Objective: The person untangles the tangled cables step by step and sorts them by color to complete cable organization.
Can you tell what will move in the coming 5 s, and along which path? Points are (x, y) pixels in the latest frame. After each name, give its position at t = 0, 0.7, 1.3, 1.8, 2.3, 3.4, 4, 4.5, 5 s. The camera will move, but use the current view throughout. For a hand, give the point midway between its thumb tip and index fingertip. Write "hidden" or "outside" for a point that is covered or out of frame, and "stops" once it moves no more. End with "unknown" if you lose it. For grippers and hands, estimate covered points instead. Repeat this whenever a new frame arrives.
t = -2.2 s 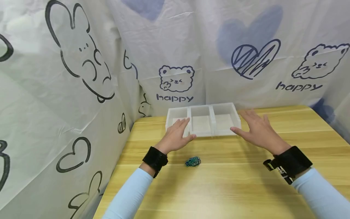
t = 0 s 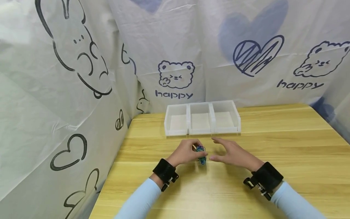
tangled bundle of colored cables: (201, 155) (212, 148) (216, 150) (221, 148) (241, 150) (240, 154) (239, 154) (237, 156) (238, 153)
thin purple cable: hidden hidden hidden (208, 136) (175, 112) (205, 119) stops
left hand: (204, 153) (208, 144) (207, 143) (198, 130) (167, 109) (206, 130) (229, 154) (227, 155) (215, 141)
right hand: (210, 147) (203, 147) (205, 152) (212, 153) (234, 156) (226, 157) (226, 157) (224, 157) (225, 155)

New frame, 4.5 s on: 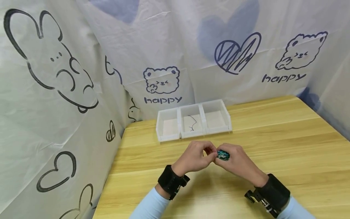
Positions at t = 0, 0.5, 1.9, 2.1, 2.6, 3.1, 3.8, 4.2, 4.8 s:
tangled bundle of colored cables: (223, 155) (224, 152) (249, 155) (249, 156) (247, 157) (240, 156) (238, 159) (235, 160) (242, 162)
thin purple cable: hidden (211, 145) (191, 114) (192, 115) (193, 118) (192, 123) stops
left hand: (215, 155) (203, 142) (183, 119) (186, 122) (191, 126) (208, 135) (234, 160) (229, 158) (199, 133)
right hand: (213, 157) (214, 155) (237, 156) (236, 158) (234, 159) (228, 157) (226, 163) (223, 162) (230, 165)

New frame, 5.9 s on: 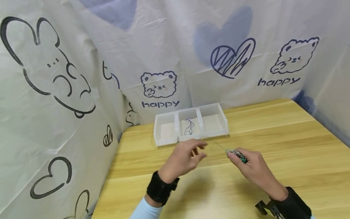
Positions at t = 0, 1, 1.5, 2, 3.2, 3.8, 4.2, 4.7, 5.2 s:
tangled bundle of colored cables: (238, 156) (243, 151) (276, 147) (269, 152) (255, 157) (245, 160) (243, 160) (236, 162) (235, 166)
thin green cable: (220, 147) (218, 150) (168, 122) (166, 125) (166, 126) stops
left hand: (205, 150) (201, 150) (159, 120) (158, 128) (165, 135) (192, 142) (208, 148) (226, 156) (217, 150)
right hand: (229, 158) (240, 147) (272, 144) (264, 148) (250, 152) (237, 153) (234, 154) (229, 155) (227, 167)

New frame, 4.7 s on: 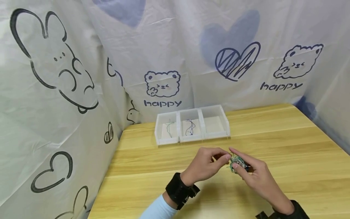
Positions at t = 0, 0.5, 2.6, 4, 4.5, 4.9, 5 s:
tangled bundle of colored cables: (238, 164) (238, 168) (253, 177) (256, 178) (252, 176) (246, 173) (245, 173)
thin green cable: hidden (228, 156) hidden (167, 125) (167, 128) (171, 130) (171, 130)
left hand: (228, 157) (220, 151) unknown
right hand: (231, 157) (229, 169) (243, 179) (242, 179) (239, 178) (235, 175) (234, 175)

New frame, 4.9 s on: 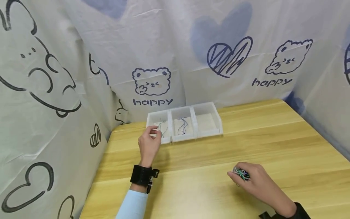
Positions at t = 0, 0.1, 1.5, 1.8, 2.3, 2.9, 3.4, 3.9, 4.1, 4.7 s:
tangled bundle of colored cables: (241, 174) (240, 174) (236, 175) (235, 176) (235, 178) (239, 179) (239, 179) (241, 179) (242, 178) (238, 176)
thin green cable: hidden hidden hidden hidden (217, 162) (180, 127) (162, 126) (158, 128) stops
left hand: (157, 129) (161, 131) (236, 185) (225, 172) (205, 152) (174, 130) (156, 130) (150, 133) (150, 133) (158, 137)
right hand: (230, 176) (229, 176) (222, 178) (221, 177) (223, 181) (226, 181) (226, 180) (227, 180) (228, 181) (225, 177)

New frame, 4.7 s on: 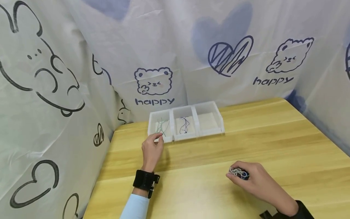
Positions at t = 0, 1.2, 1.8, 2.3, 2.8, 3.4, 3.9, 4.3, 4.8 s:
tangled bundle of colored cables: (239, 173) (230, 170) (231, 174) (236, 172) (251, 175) (277, 171) (281, 173) (284, 173) (288, 174)
thin white cable: hidden hidden hidden (219, 162) (209, 149) (189, 129) (205, 122) stops
left hand: (160, 136) (216, 169) (223, 178) (212, 161) unknown
right hand: (226, 175) (218, 171) (219, 175) (224, 174) (238, 177) (269, 173) (272, 172) (275, 173) (278, 174)

